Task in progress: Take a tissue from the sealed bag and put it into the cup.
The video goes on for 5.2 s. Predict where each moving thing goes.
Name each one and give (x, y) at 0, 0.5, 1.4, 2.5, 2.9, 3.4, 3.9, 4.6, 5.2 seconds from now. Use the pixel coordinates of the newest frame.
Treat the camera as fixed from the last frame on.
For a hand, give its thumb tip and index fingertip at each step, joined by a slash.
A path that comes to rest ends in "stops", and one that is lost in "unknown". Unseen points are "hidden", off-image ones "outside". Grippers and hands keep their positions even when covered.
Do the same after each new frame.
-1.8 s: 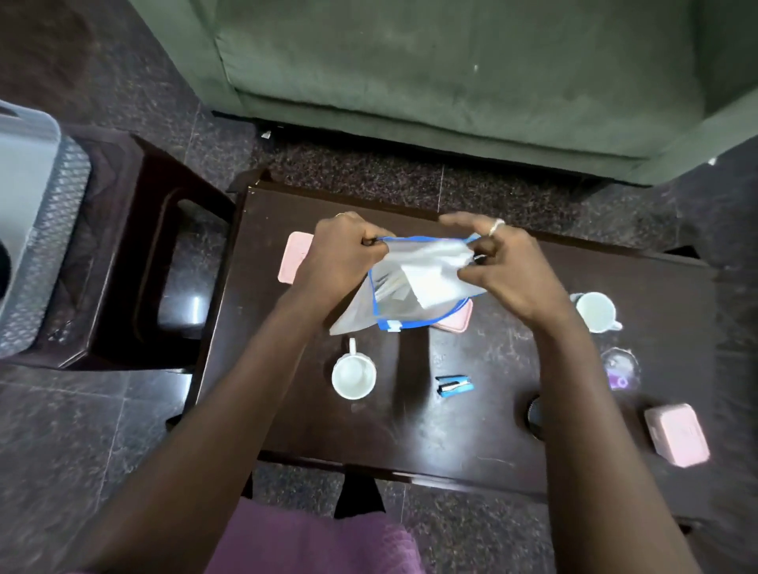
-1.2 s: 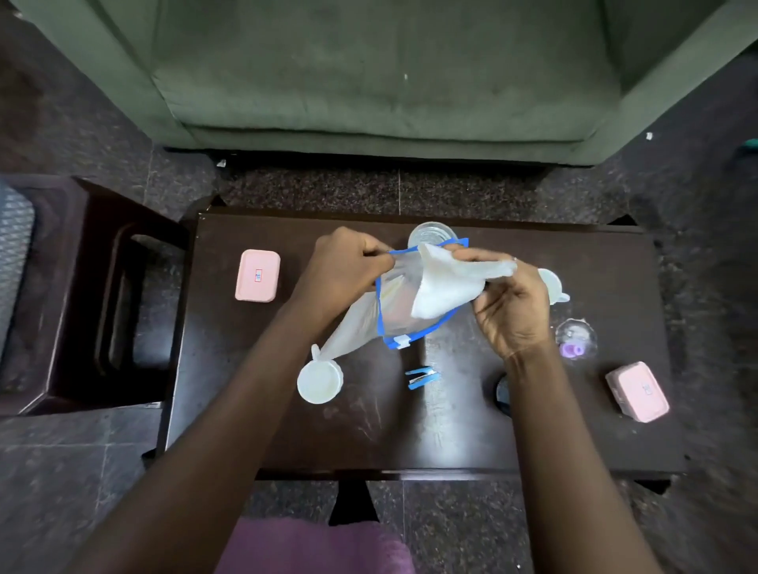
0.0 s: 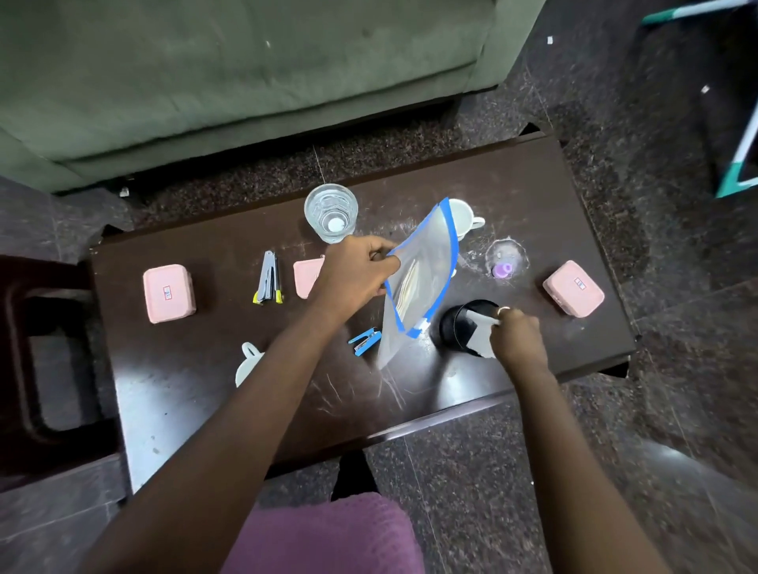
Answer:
clear zip bag with blue seal: (417, 282) (430, 292) (387, 279) (342, 267) (323, 255) (282, 284) (233, 302) (64, 358) (170, 390)
left hand: (392, 258)/(405, 247) (409, 272)/(422, 259) (388, 257)/(401, 247) (320, 228)/(318, 215) (255, 219)/(252, 213) (170, 213)/(188, 225) (199, 335)/(163, 287) outside (151, 394)/(102, 374)
right hand: (507, 330)/(495, 323) (500, 321)/(500, 314) (425, 253)/(422, 237) (322, 226)/(322, 218) (400, 218)/(402, 225) (348, 265)/(360, 243) (291, 273)/(278, 246) (141, 327)/(127, 305) (193, 357)/(208, 330)

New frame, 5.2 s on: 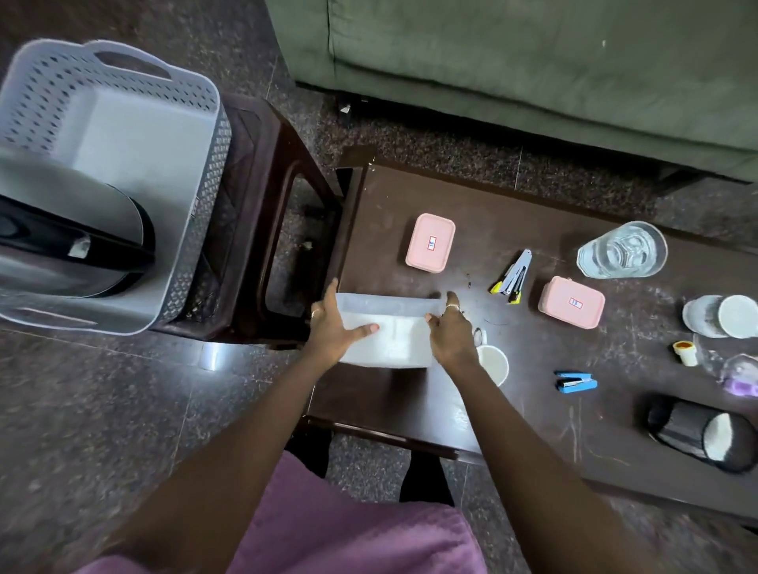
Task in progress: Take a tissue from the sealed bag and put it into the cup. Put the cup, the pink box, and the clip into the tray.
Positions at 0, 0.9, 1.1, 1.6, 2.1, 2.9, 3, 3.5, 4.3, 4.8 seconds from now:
folded white tissue: (718, 436) (718, 436) (718, 436) (728, 320) (670, 261) (662, 258) (661, 258) (681, 267) stops
black mesh cup: (701, 432) (701, 432) (695, 425) (707, 319) (674, 259) (672, 258) (672, 258) (678, 267) stops
white mug: (490, 363) (490, 363) (490, 363) (490, 363) (490, 363) (490, 363) (490, 363) (490, 363) (502, 340) (179, 132)
white mug: (722, 316) (722, 316) (722, 316) (722, 316) (722, 316) (722, 316) (722, 316) (722, 316) (621, 336) (269, 126)
left hand: (378, 327)/(334, 282) (591, 322)/(572, 259) (624, 314)/(614, 251) (651, 287)/(631, 208) (632, 278)/(614, 214) (629, 277)/(609, 212) (628, 276)/(609, 212) (550, 298)/(523, 264) (513, 347)/(501, 325) (196, 136)/(146, 99)
right hand: (432, 315)/(447, 294) (663, 386)/(735, 380) (678, 414)/(741, 403) (691, 332)/(743, 292) (650, 285)/(686, 230) (646, 279)/(686, 228) (645, 279)/(684, 228) (704, 305)/outside (602, 352)/(633, 322) (264, 161)/(268, 81)

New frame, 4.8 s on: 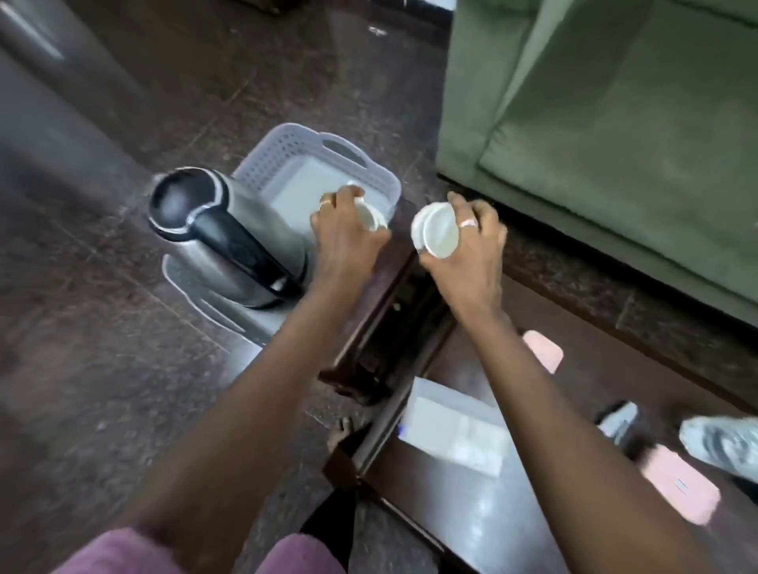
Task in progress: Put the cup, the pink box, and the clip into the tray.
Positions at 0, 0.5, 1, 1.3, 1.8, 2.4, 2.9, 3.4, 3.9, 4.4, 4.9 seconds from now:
white mug: (367, 215) (296, 183) (285, 189) (293, 197) (274, 190) stops
white mug: (436, 230) (338, 175) (333, 180) (334, 180) (314, 171) (308, 165) stops
pink lidded box: (544, 352) (544, 352) (544, 352) (544, 352) (544, 352) (544, 352) (535, 352) (469, 266) (326, 201) (316, 199) (306, 208)
pink lidded box: (681, 484) (681, 484) (681, 484) (681, 484) (681, 484) (681, 484) (653, 462) (553, 346) (350, 181) (350, 191) (358, 192)
left hand: (383, 225)/(359, 191) (298, 188)/(283, 170) (321, 207)/(297, 190) (315, 209)/(317, 220) (307, 214)/(294, 212) (470, 330)/(468, 309) (545, 378)/(506, 331) (472, 297)/(442, 250) (347, 214)/(310, 200) (318, 217)/(290, 198) (353, 234)/(357, 209)
right hand: (423, 255)/(450, 200) (319, 187)/(341, 150) (324, 193)/(337, 159) (330, 191)/(339, 161) (315, 179)/(322, 157) (497, 333)/(502, 320) (668, 494)/(681, 453) (540, 375)/(582, 336) (344, 211)/(367, 157) (368, 191)/(370, 174) (392, 233)/(405, 220)

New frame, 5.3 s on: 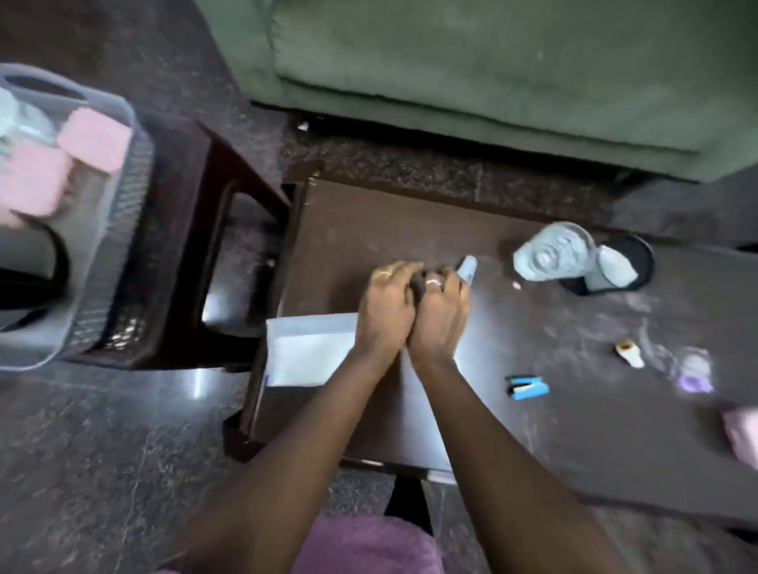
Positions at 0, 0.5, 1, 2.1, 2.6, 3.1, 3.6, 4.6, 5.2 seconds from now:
pink lidded box: (744, 436) (744, 436) (743, 426) (380, 257) (73, 181) (85, 205) (89, 198) stops
grey and yellow stapler: (467, 270) (467, 270) (467, 270) (467, 270) (467, 270) (467, 270) (467, 270) (465, 272) (89, 218)
small blue stapler: (527, 387) (527, 387) (527, 387) (527, 387) (527, 387) (527, 387) (527, 387) hidden (184, 227)
left hand: (399, 290)/(415, 265) (651, 380)/(670, 365) (726, 423)/(748, 411) (348, 252)/(349, 249) (41, 200)/(66, 203) (75, 241)/(94, 243) (160, 259)/(153, 222) (464, 287)/(452, 271) (100, 223)/(85, 215)
right hand: (429, 286)/(433, 276) (682, 405)/(699, 399) (725, 446)/outside (404, 265)/(411, 234) (89, 161)/(79, 138) (103, 162)/(89, 163) (228, 247)/(227, 228) (517, 355)/(521, 349) (192, 209)/(201, 201)

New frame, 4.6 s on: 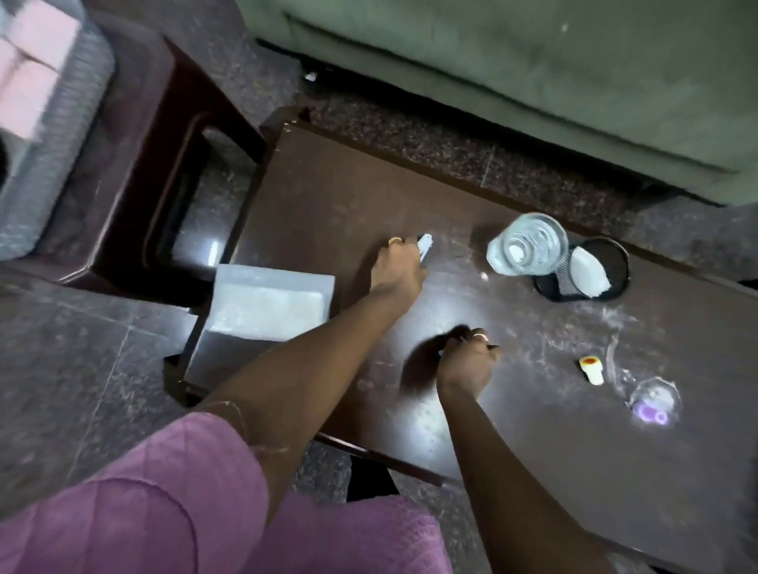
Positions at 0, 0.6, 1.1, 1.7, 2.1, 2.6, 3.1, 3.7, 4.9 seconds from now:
grey and yellow stapler: (423, 247) outside outside outside stops
small blue stapler: hidden (93, 136) outside outside stops
small white and yellow clip: (591, 369) (591, 369) (591, 369) (591, 369) (591, 369) (595, 372) (551, 359) (309, 244) outside
small purple clip: (649, 413) (649, 413) (649, 413) (649, 413) (649, 413) (656, 410) (576, 385) (331, 249) (28, 163)
left hand: (420, 264)/(411, 246) (11, 119)/(0, 110) outside (48, 171)/(59, 142) (396, 300)/(413, 289) (585, 367)/(607, 350) (550, 368)/(556, 353) (308, 256)/(303, 239) (101, 237)/(106, 223)
right hand: (461, 344)/(469, 339) (111, 121)/(126, 115) outside (158, 201)/(145, 178) (409, 310)/(406, 298) (612, 400)/(625, 390) (595, 401)/(589, 392) (332, 258)/(327, 247) (208, 234)/(211, 227)

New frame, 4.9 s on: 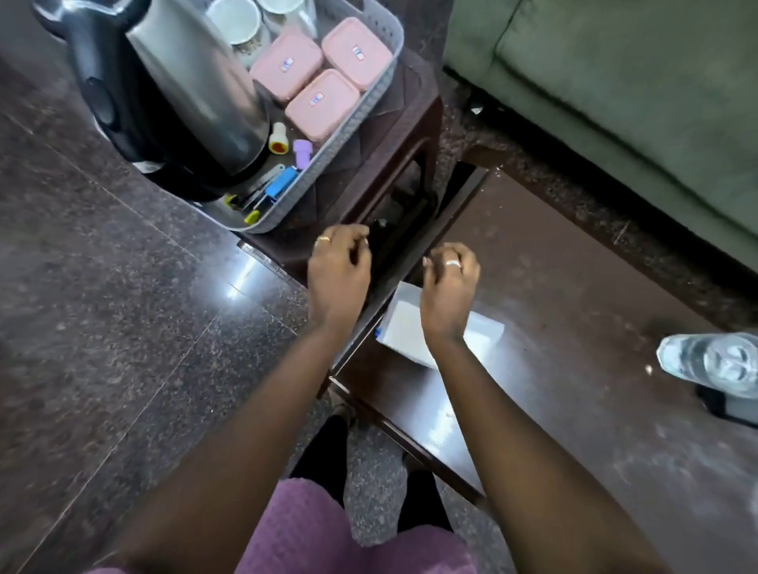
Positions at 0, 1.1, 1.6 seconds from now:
clear zip bag with blue seal: (420, 329) (442, 284) (344, 50)
left hand: (360, 244)/(365, 232) (386, 255)/(376, 253) outside
right hand: (433, 262)/(434, 255) (474, 301)/(482, 289) (373, 99)/(387, 98)

